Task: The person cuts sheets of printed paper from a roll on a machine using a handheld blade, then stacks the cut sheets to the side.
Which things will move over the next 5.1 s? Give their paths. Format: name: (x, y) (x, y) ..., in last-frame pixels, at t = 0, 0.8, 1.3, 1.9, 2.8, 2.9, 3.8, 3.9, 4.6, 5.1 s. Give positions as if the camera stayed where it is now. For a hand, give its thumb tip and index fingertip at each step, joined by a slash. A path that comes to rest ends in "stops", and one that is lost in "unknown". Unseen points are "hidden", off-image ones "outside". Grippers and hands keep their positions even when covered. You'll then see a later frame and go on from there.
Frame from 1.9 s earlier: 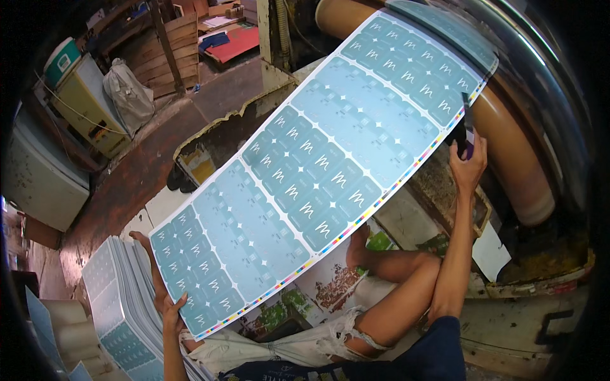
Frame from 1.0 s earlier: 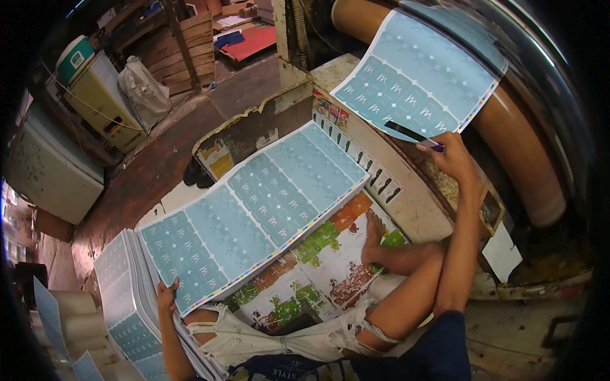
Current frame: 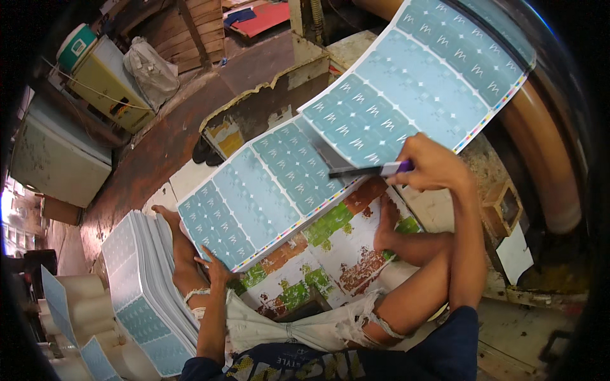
purple-handled knife: (374, 170) (406, 141) (492, 108) (511, 116) (466, 141) (457, 145) (444, 162) (444, 142) (439, 166) (402, 191)
teal printed sheet: (419, 90) (375, 127) (381, 127) (353, 144) (295, 189) (293, 196) (276, 223) (275, 224) (277, 197) (267, 197)
teal printed sheet: hidden hidden hidden (469, 32) (444, 64) (441, 72) (431, 76) (430, 72) (426, 86) (399, 113)
left hand: (239, 275)/(202, 248) (310, 214)/(306, 206) (291, 232)/(286, 225) (244, 259)/(239, 247) (193, 298)/(188, 287) (192, 298)/(186, 288) (175, 321)/(170, 314) (175, 322)/(170, 316) (202, 255)/(199, 250) (239, 278)/(196, 251)
right hand: (396, 177)/(409, 171) (411, 158)/(416, 166) (488, 106)/(484, 112) (511, 115)/(508, 112) (477, 152)/(470, 132) (471, 159)/(467, 140) (463, 160)/(454, 137) (461, 152)/(449, 137) (428, 165)/(428, 158) (397, 198)/(395, 192)

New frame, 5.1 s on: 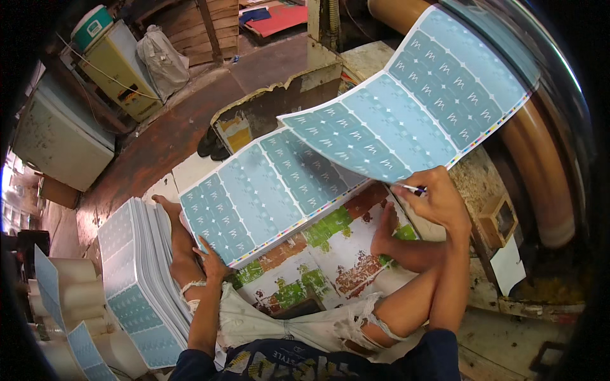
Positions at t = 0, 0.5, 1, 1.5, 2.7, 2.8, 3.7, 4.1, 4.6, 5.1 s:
purple-handled knife: (408, 187) (317, 244) (513, 149) (516, 133) (471, 132) (462, 130) (378, 208) (342, 256) (405, 144) (528, 128)
teal printed sheet: (272, 190) (226, 210) (226, 210) hidden hidden hidden hidden hidden hidden hidden
teal printed sheet: (410, 114) (395, 129) (361, 166) (341, 156) (282, 187) (276, 186) (266, 191) (240, 203) stops
teal printed sheet: hidden hidden (488, 40) (488, 40) (481, 67) (476, 64) (453, 91) (425, 110) (409, 114) (401, 125)
left hand: (238, 269)/(197, 240) (296, 213)/(303, 207) (237, 252)/(233, 238) (211, 260)/(207, 244) (176, 259)/(174, 255) (181, 252)/(178, 247) (230, 278)/(195, 246) (278, 245)/(258, 225) (320, 219)/(319, 214) (301, 226)/(298, 220)
right hand: (404, 193)/(401, 187) (347, 250)/(346, 242) (510, 141)/(501, 136) (501, 134)/(503, 127) (474, 136)/(469, 128) (466, 136)/(462, 126) (420, 205)/(401, 200) (378, 237)/(364, 235) (422, 156)/(411, 154) (531, 119)/(526, 115)

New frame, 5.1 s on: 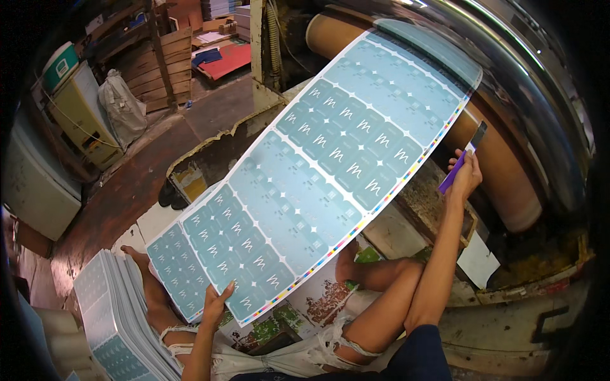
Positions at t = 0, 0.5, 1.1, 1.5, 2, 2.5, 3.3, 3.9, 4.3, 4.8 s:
purple-handled knife: (464, 157) (435, 185) (396, 193) (398, 170) (348, 184) (325, 210) (270, 265) (234, 314) (252, 256) (380, 223)
teal printed sheet: (319, 181) (271, 221) (247, 234) (227, 250) (220, 241) (232, 226) (162, 279) stops
teal printed sheet: hidden (398, 94) (377, 113) (381, 112) (352, 134) (337, 151) (306, 194) (291, 192) (304, 190) (226, 256)
left hand: (232, 285)/(231, 278) (181, 318)/(182, 311) (162, 332)/(160, 323) (147, 334)/(142, 337) (161, 302)/(158, 295) (198, 311)/(162, 289) outside (176, 269)/(183, 261) (226, 285)/(222, 275) (163, 320)/(161, 308)
right hand: (467, 148)/(462, 143) (436, 179)/(433, 173) (416, 199)/(406, 176) (408, 181)/(403, 171) (360, 194)/(361, 187) (337, 217)/(331, 207) (294, 261)/(280, 257) (251, 307)/(238, 304) (267, 267)/(261, 260) (379, 219)/(380, 213)

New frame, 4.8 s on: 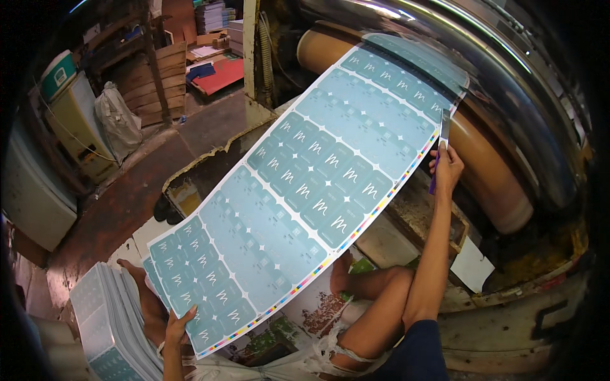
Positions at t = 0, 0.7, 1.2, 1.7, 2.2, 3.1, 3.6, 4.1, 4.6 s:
purple-handled knife: (442, 148) (433, 125) (435, 118) (414, 125) (398, 130) (363, 207) (450, 109) (476, 127) (457, 127)
teal printed sheet: (291, 205) (301, 192) (283, 224) (271, 210) (274, 199) (320, 135) stops
teal printed sheet: (402, 78) (414, 65) (416, 71) (416, 80) (413, 84) (403, 98) (376, 122) (352, 148) (330, 168)
left hand: (195, 309)/(190, 296) (195, 313)/(182, 299) (181, 322)/(171, 312) (193, 289)/(181, 279) (231, 306)/(185, 275) (347, 188)/(341, 188) (309, 220)/(299, 215) (261, 269)/(254, 260) (228, 300)/(224, 290)
right hand: (443, 141)/(439, 141) (449, 134)/(445, 110) (450, 132)/(440, 120) (428, 133)/(422, 127) (410, 136)/(407, 134) (388, 206)/(393, 200) (445, 112)/(442, 121) (480, 119)/(475, 117) (463, 120)/(459, 120)

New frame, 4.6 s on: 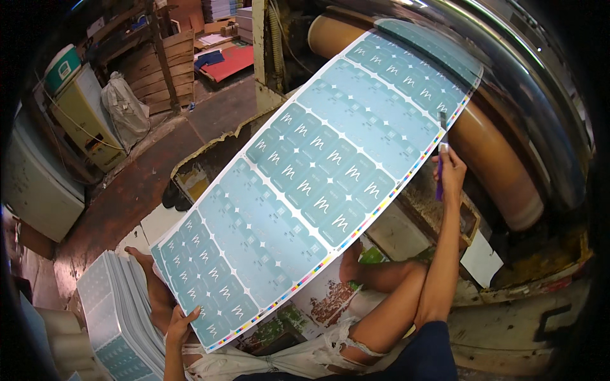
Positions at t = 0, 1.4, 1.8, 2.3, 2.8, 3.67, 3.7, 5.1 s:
purple-handled knife: (442, 152) (386, 145) (358, 156) (328, 187) (301, 239) (459, 142) (461, 144) (431, 164)
teal printed sheet: (291, 200) (239, 229) (238, 223) (183, 258) (183, 258) (183, 258) (183, 258) hidden
teal printed sheet: (410, 71) (389, 90) (371, 101) (367, 118) (358, 132) (328, 163) (325, 168) (281, 214)
left hand: (200, 310)/(199, 300) (167, 305)/(162, 297) (179, 287)/(163, 281) (279, 261)/(270, 237) (276, 202)/(296, 201) (243, 263)/(238, 254) (241, 265)/(236, 256) (173, 324)/(168, 312)
right hand: (449, 146)/(446, 143) (398, 156)/(394, 147) (367, 167)/(372, 168) (347, 191)/(356, 190) (329, 235)/(335, 228) (458, 137)/(454, 136) (459, 138)/(456, 136) (429, 169)/(427, 169)

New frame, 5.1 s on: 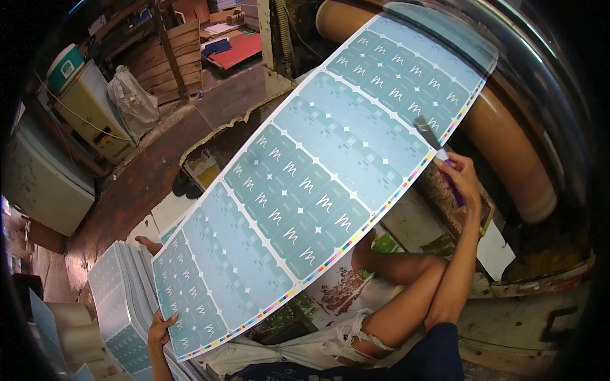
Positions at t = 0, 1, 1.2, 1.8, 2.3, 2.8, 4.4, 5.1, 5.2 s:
purple-handled knife: (439, 154) (410, 136) (391, 137) (370, 156) (299, 240) (323, 201) (428, 143) (408, 133) (403, 134)
teal printed sheet: (281, 205) (228, 231) (237, 217) (258, 209) (198, 238) (198, 238) hidden hidden hidden
teal printed sheet: (405, 71) (404, 83) (395, 85) (387, 111) (354, 133) (344, 148) (281, 208) (241, 219) (246, 215)
left hand: (174, 316)/(170, 304) (151, 308)/(146, 300) (165, 289)/(159, 282) (221, 297)/(179, 270) (231, 247)/(242, 242) (260, 249)/(258, 240) (177, 312)/(172, 301) (165, 288)/(162, 282) (172, 282)/(168, 275)
right hand: (437, 160)/(434, 160) (417, 152)/(408, 140) (400, 153)/(400, 146) (380, 171)/(391, 167) (333, 237)/(337, 230) (334, 217)/(336, 211) (439, 154)/(426, 129) (415, 148)/(411, 138) (409, 150)/(407, 143)

